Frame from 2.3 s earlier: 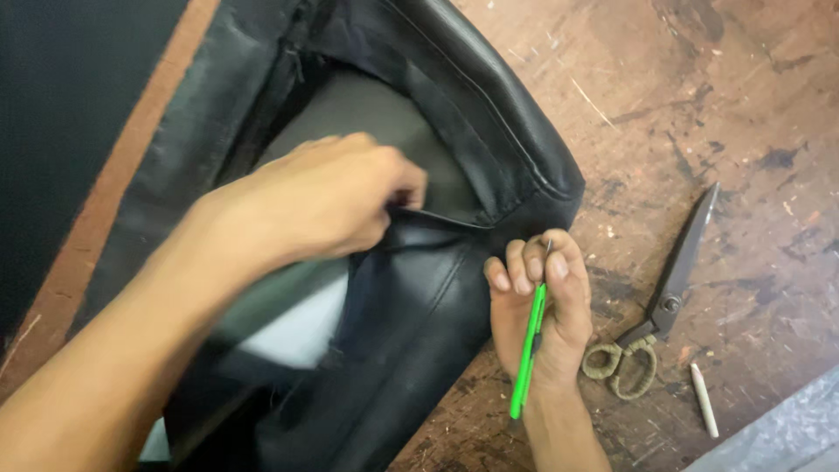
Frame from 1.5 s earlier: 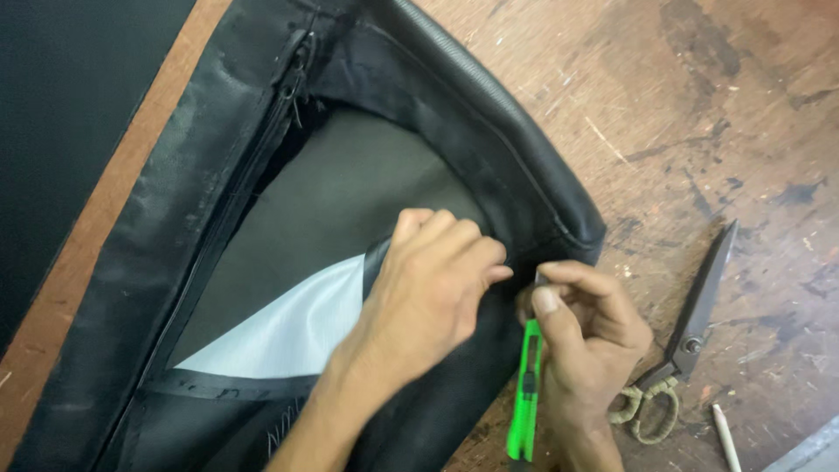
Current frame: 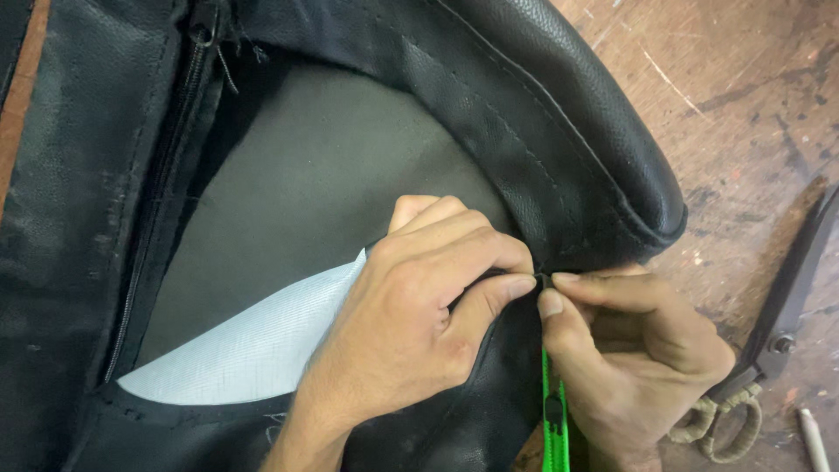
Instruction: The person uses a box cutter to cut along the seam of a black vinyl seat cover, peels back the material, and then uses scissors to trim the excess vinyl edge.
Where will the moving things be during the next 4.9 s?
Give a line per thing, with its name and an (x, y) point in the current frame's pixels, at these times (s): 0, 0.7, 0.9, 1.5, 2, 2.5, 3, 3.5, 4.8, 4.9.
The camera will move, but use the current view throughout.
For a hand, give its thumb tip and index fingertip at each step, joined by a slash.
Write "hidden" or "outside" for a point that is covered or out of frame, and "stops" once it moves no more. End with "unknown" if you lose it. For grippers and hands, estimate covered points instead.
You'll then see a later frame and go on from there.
green box cutter: (553, 393) (549, 393) (551, 394) (571, 411) (564, 409) (573, 413) (580, 403) (548, 380) (539, 378) (550, 391)
black vinyl seat cover: (288, 288) (293, 285) (297, 281) (301, 283) (294, 286) (290, 291) (297, 285) (259, 314) (237, 305) (235, 302)
left hand: (524, 280)/(516, 281) (531, 272)/(523, 278) (522, 279)/(518, 279) (526, 288)/(531, 280) (513, 291)/(517, 286) (507, 295)/(511, 287) (499, 318)/(499, 313) (500, 311)/(487, 296) (474, 326)/(465, 312) (472, 325)/(463, 314)
right hand: (553, 294)/(569, 290) (547, 280)/(569, 270) (548, 285)/(570, 275) (550, 297)/(567, 284) (545, 305)/(561, 290) (550, 309)/(567, 295) (549, 309)/(567, 294) (556, 310)/(576, 288) (538, 304)/(553, 283) (537, 313)/(553, 289)

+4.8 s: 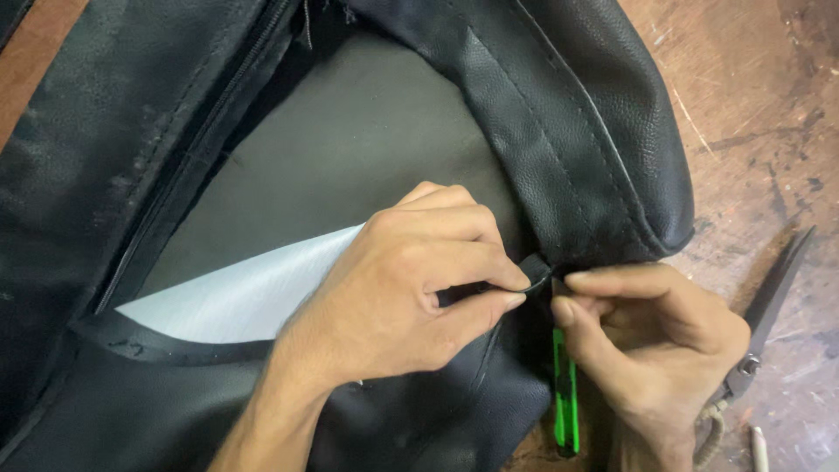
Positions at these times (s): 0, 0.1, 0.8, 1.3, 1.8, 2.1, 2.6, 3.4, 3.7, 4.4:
green box cutter: (562, 370) (574, 383) (592, 391) (594, 390) (586, 386) (584, 379) (598, 389) (618, 404) (628, 407) (633, 409)
black vinyl seat cover: (282, 256) (282, 251) (295, 240) (296, 250) (281, 269) (282, 264) (288, 262) stops
left hand: (518, 304)/(512, 289) (517, 303)/(511, 291) (535, 298)/(540, 264) (539, 287)/(548, 261) (537, 238)/(536, 217) (559, 301)/(551, 280) (547, 298)/(548, 285) (535, 307)/(542, 290) (532, 312)/(539, 298) (532, 313)/(539, 296)

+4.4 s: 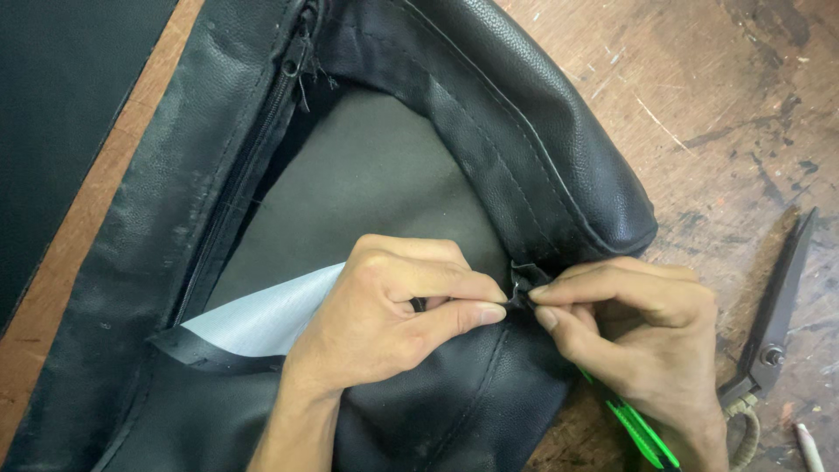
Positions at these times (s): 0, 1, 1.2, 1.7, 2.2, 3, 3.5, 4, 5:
green box cutter: (611, 403) (587, 382) (594, 390) (605, 364) (633, 347) (631, 325) (588, 313) (564, 338) (585, 360)
black vinyl seat cover: (291, 282) (287, 283) (275, 303) (268, 333) (293, 345) (282, 392) (288, 427) (288, 434) (289, 470)
left hand: (496, 314)/(501, 299) (490, 305)/(492, 289) (493, 310)/(491, 285) (491, 331)/(483, 320) (497, 324)/(486, 315) (472, 344)/(462, 339) (480, 348)/(465, 332) (490, 355)/(473, 341) (512, 384)/(480, 357)
right hand: (548, 310)/(543, 291) (557, 323)/(560, 302) (551, 329)/(549, 313) (537, 290)/(528, 276) (553, 286)/(541, 286) (558, 269)/(544, 255) (556, 258)/(530, 234) (555, 276)/(535, 260) (533, 301)/(486, 265)

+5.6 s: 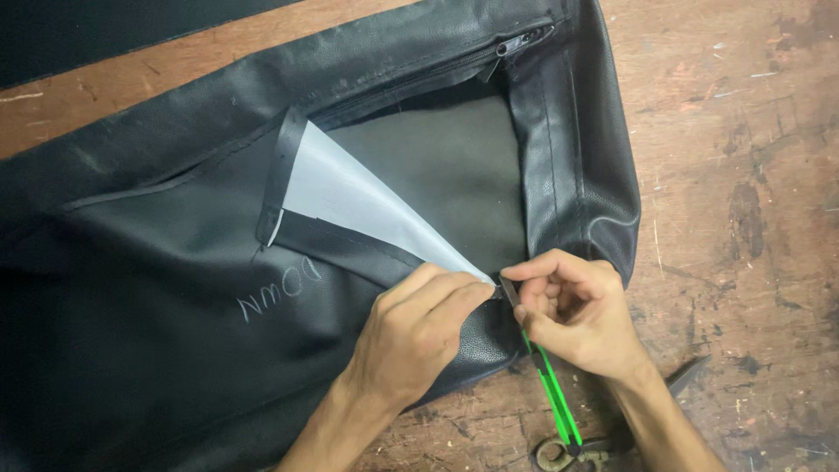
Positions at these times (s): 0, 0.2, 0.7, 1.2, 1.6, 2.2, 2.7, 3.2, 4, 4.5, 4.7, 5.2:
green box cutter: (541, 367) (538, 364) (543, 355) (546, 352) (545, 353) (557, 354) (558, 347) (548, 363) (561, 374) (557, 367) (550, 368) (553, 351)
black vinyl seat cover: (302, 243) (304, 242) (312, 230) (321, 224) (321, 223) (322, 224) (329, 221) (308, 250) (312, 239) (315, 235) (314, 234) (303, 231)
left hand: (459, 305)/(483, 285) (458, 304)/(482, 284) (463, 305)/(482, 285) (455, 302)/(471, 282) (456, 306)/(474, 284) (445, 304)/(463, 286) (447, 308)/(463, 291) (462, 319)/(473, 305) (450, 324)/(456, 321) (432, 324)/(450, 311) (438, 326)/(452, 313) (446, 334)/(465, 304)
right hand: (525, 313)/(508, 279) (524, 311)/(508, 281) (524, 306)/(508, 273) (528, 308)/(508, 274) (520, 307)/(498, 275) (525, 312)/(504, 283) (531, 299)/(512, 265) (514, 291)/(503, 269) (519, 310)/(503, 304) (514, 312)/(496, 298) (506, 312)/(490, 298) (524, 290)/(514, 265)

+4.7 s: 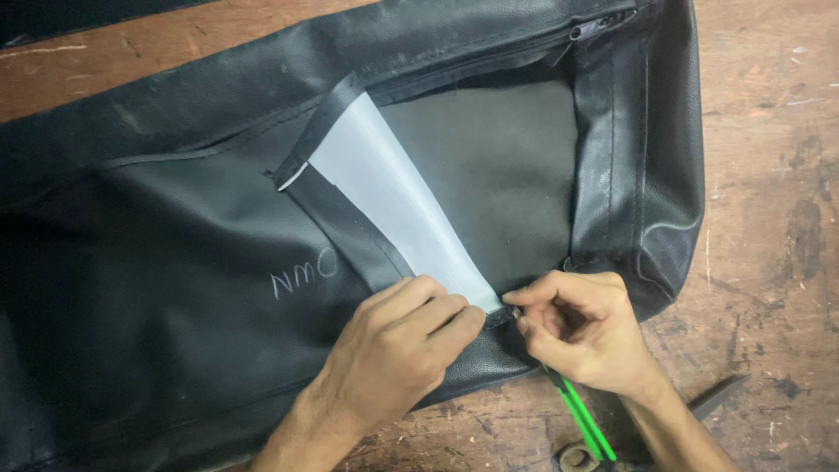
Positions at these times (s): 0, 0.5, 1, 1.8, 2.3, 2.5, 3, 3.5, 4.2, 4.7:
green box cutter: (565, 388) (571, 372) (539, 390) (537, 389) (547, 385) (554, 381) (527, 396) (517, 397) (526, 378) (539, 376)
left hand: (456, 329)/(474, 319) (464, 340)/(488, 312) (462, 326)/(464, 320) (455, 316)/(460, 314) (425, 331)/(445, 318) (433, 333)/(449, 315) (434, 340)/(448, 323) (448, 337)/(450, 318) (453, 373)/(436, 362) (419, 348)/(434, 316)
right hand: (526, 323)/(512, 306) (549, 303)/(544, 276) (522, 316)/(514, 302) (512, 322)/(509, 304) (526, 319)/(522, 302) (543, 324)/(542, 302) (517, 330)/(516, 313) (506, 326)/(504, 310) (528, 317)/(534, 293) (557, 310)/(564, 285)

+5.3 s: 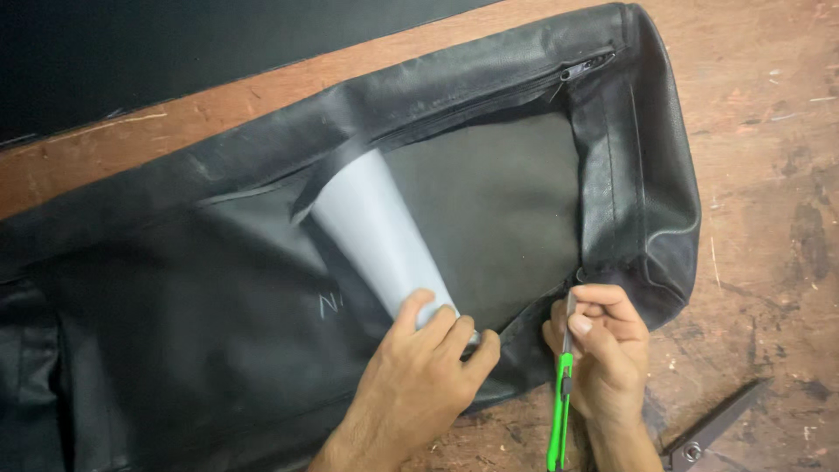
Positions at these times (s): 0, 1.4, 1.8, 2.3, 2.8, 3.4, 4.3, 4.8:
green box cutter: (564, 384) (542, 407) (529, 415) (535, 417) (538, 408) (542, 397) (531, 401) (535, 390)
black vinyl seat cover: (354, 249) (345, 266) (348, 259) (351, 261) (361, 254) (368, 251) stops
left hand: (475, 364)/(488, 335) (480, 346)/(481, 326) (460, 348)/(476, 332) (460, 345)/(477, 330) (451, 345)/(473, 326) (441, 343)/(459, 326) (445, 338)/(463, 322) (423, 351)/(451, 326)
right hand: (581, 322)/(578, 295) (524, 336)/(522, 313) (507, 352)/(502, 335) (504, 349)/(498, 335) (506, 347)/(500, 330) (507, 342)/(497, 322) (503, 345)/(494, 328) (506, 337)/(499, 318)

